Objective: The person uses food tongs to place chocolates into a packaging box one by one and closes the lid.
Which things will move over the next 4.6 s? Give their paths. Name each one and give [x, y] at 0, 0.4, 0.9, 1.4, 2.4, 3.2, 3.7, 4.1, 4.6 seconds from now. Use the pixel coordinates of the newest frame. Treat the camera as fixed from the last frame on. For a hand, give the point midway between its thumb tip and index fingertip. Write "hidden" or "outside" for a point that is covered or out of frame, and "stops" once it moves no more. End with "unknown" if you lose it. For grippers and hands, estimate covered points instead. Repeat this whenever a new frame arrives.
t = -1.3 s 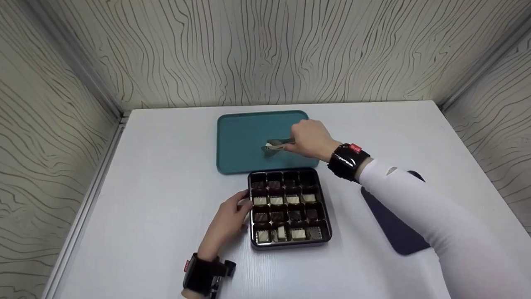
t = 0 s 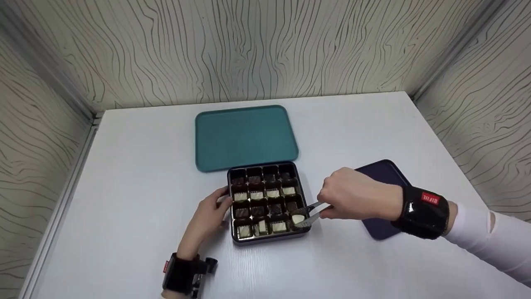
metal food tongs: [319, 211] [307, 218] [298, 216] [308, 206] [318, 145] stops
dark blue box lid: [383, 198] [383, 198] [383, 198] [383, 198] [383, 198] [383, 198] [384, 199] [381, 185] hidden
left hand: [238, 200] [237, 199] [237, 199] [237, 200] [237, 200] [238, 200] [237, 199] [227, 191] unknown
right hand: [334, 220] [326, 220] [322, 218] [335, 213] [333, 163] [354, 162] [410, 188] [417, 180] unknown

